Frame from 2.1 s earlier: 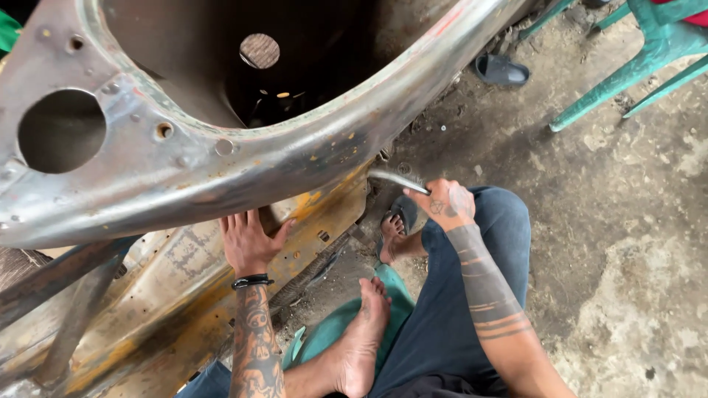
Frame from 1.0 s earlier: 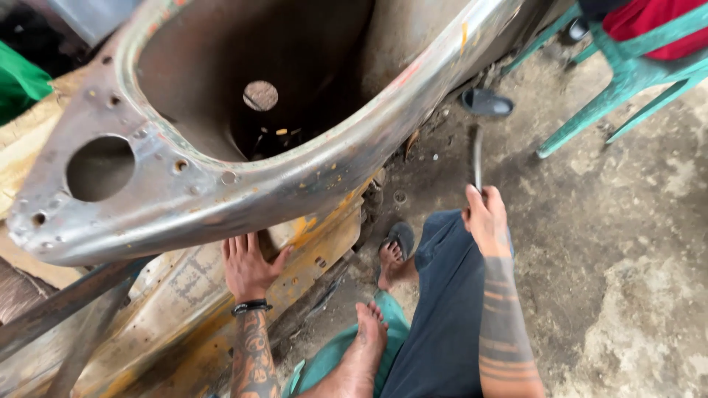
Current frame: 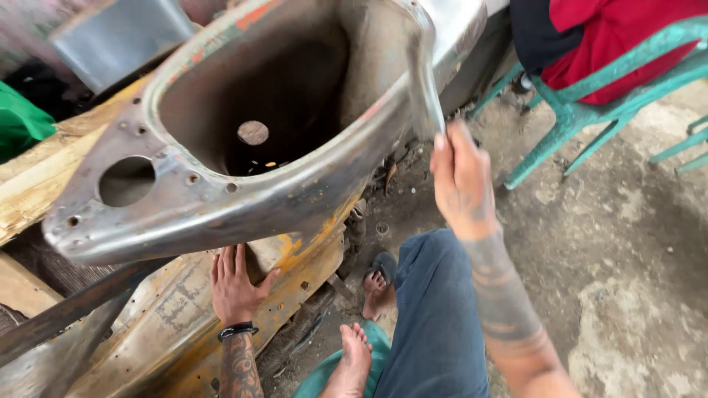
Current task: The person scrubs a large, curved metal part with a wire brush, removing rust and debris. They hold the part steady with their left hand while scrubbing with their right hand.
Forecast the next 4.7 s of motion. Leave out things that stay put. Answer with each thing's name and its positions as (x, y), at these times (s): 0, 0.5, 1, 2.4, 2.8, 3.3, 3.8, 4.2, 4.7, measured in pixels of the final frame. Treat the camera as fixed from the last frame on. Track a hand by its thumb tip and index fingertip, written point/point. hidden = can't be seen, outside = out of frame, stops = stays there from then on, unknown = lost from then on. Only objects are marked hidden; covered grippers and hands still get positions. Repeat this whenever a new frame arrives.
wire brush with red handle: (427, 88) (432, 47) (429, 139) (413, 184) (472, 51) (408, 152) (405, 162) (483, 35) (400, 150)
right hand: (441, 140)/(439, 151) (452, 96)/(456, 109) (437, 175)/(439, 189) (417, 209)/(417, 214) (453, 92)/(448, 101) (404, 181)/(401, 189) (399, 193)/(396, 202) (467, 80)/(460, 96) (393, 183)/(391, 192)

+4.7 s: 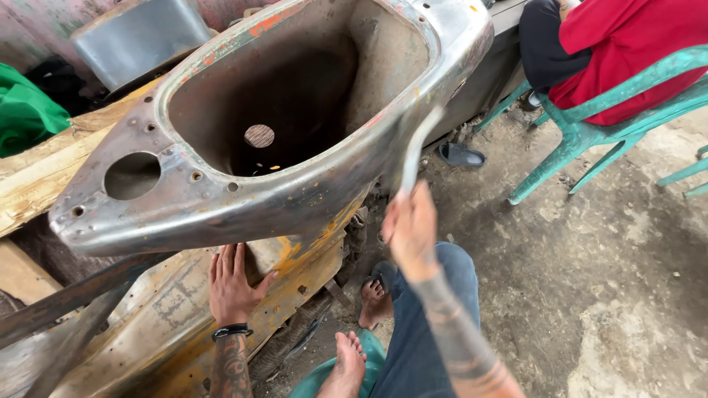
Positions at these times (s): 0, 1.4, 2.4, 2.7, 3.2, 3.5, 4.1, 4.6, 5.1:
wire brush with red handle: (412, 160) (428, 138) (429, 162) (450, 83) (454, 80) (431, 165) (426, 167) (541, 22) (416, 64)
right hand: (402, 192)/(399, 201) (422, 177)/(413, 185) (421, 192)/(422, 204) (440, 133)/(442, 150) (442, 128)/(444, 144) (423, 191)/(422, 201) (418, 191)/(418, 203) (537, 71)/(539, 93) (457, 91)/(470, 101)

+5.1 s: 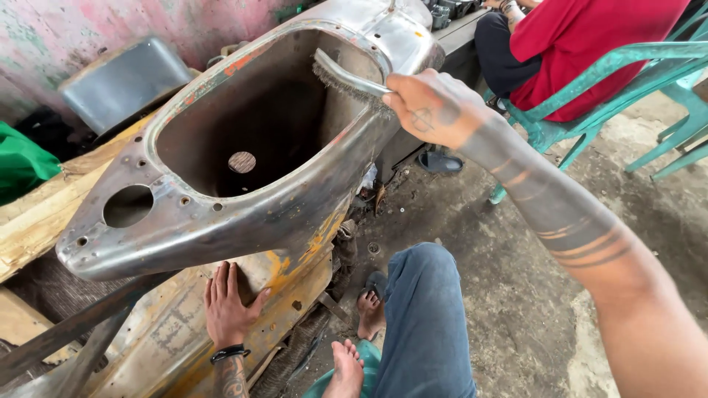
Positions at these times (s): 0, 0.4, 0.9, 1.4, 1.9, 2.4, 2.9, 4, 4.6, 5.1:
wire brush with red handle: (356, 83) (425, 133) (361, 72) (398, 115) (404, 139) (402, 73) (391, 183) (399, 55) (388, 130) (387, 136)
right hand: (396, 101)/(409, 108) (457, 152)/(471, 161) (400, 89)/(412, 100) (451, 112)/(463, 129) (417, 174)/(427, 184) (413, 110)/(414, 129) (399, 206)/(403, 226) (403, 95)/(407, 112) (394, 168)/(398, 179) (391, 179)/(396, 187)

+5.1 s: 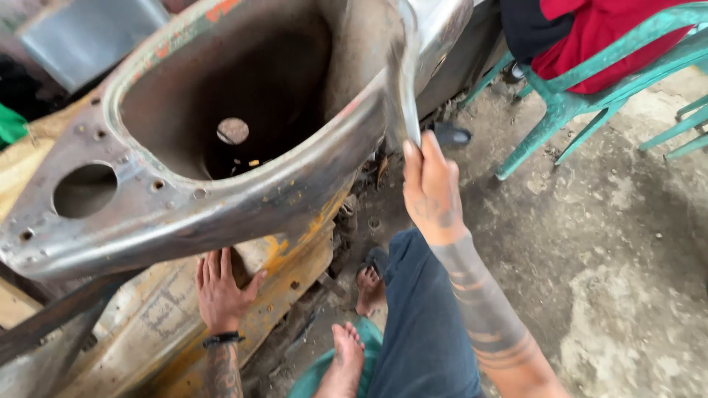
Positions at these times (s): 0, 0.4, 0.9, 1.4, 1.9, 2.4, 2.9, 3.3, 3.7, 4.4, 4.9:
wire brush with red handle: (406, 99) (399, 166) (348, 213) (398, 149) (418, 150) (342, 228) (346, 218) (350, 217) (348, 219) (350, 215) (339, 228)
right hand: (408, 151)/(413, 160) (393, 191)/(391, 199) (340, 239)/(338, 242) (380, 177)/(370, 183) (388, 180)/(384, 186) (333, 243)/(328, 252) (335, 237)/(333, 247) (338, 230)/(335, 240) (336, 231)/(334, 239) (338, 227)/(336, 234) (330, 238)/(327, 246)

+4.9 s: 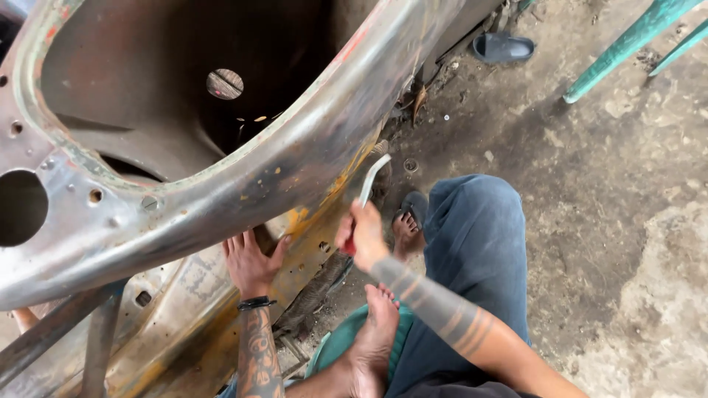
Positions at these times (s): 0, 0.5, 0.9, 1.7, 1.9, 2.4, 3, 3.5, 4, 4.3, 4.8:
wire brush with red handle: (367, 188) (364, 192) (369, 187) (380, 171) (354, 209) (360, 198) (355, 206) (354, 213) (377, 186) (352, 215) (370, 194)
left hand: (291, 239)/(247, 213) (289, 240)/(245, 212) (289, 242)/(249, 218) (291, 244)/(250, 219) (289, 240)/(247, 216) (289, 240)/(248, 215) (289, 241)/(249, 217) (292, 244)/(252, 223) (294, 246)/(256, 226) (294, 245)/(257, 227) (299, 238)/(263, 233)
right hand: (359, 199)/(356, 210) (358, 205)/(355, 218) (363, 199)/(361, 212) (370, 189)/(369, 199) (350, 214)/(349, 228) (353, 211)/(353, 221) (347, 217)/(346, 227) (347, 225)/(345, 237) (365, 199)/(361, 210) (343, 236)/(340, 248) (358, 210)/(357, 225)

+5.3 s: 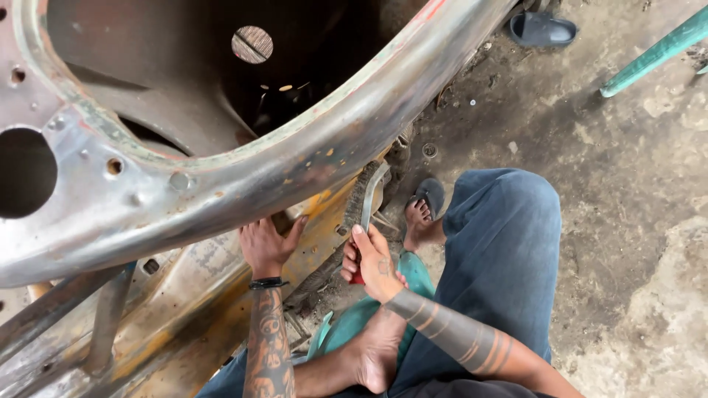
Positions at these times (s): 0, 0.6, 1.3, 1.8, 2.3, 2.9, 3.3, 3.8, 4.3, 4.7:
wire brush with red handle: (366, 206) (380, 191) (378, 184) (374, 185) (377, 179) (379, 178) stops
left hand: (306, 223)/(270, 202) (304, 220)/(259, 188) stops
right hand: (358, 225)/(354, 239) (382, 218)/(392, 226) (386, 203)/(387, 204) (384, 207)/(393, 211) (391, 200)/(396, 202) (393, 201)/(392, 192) (387, 193)/(390, 193) (388, 192)/(393, 187) stops

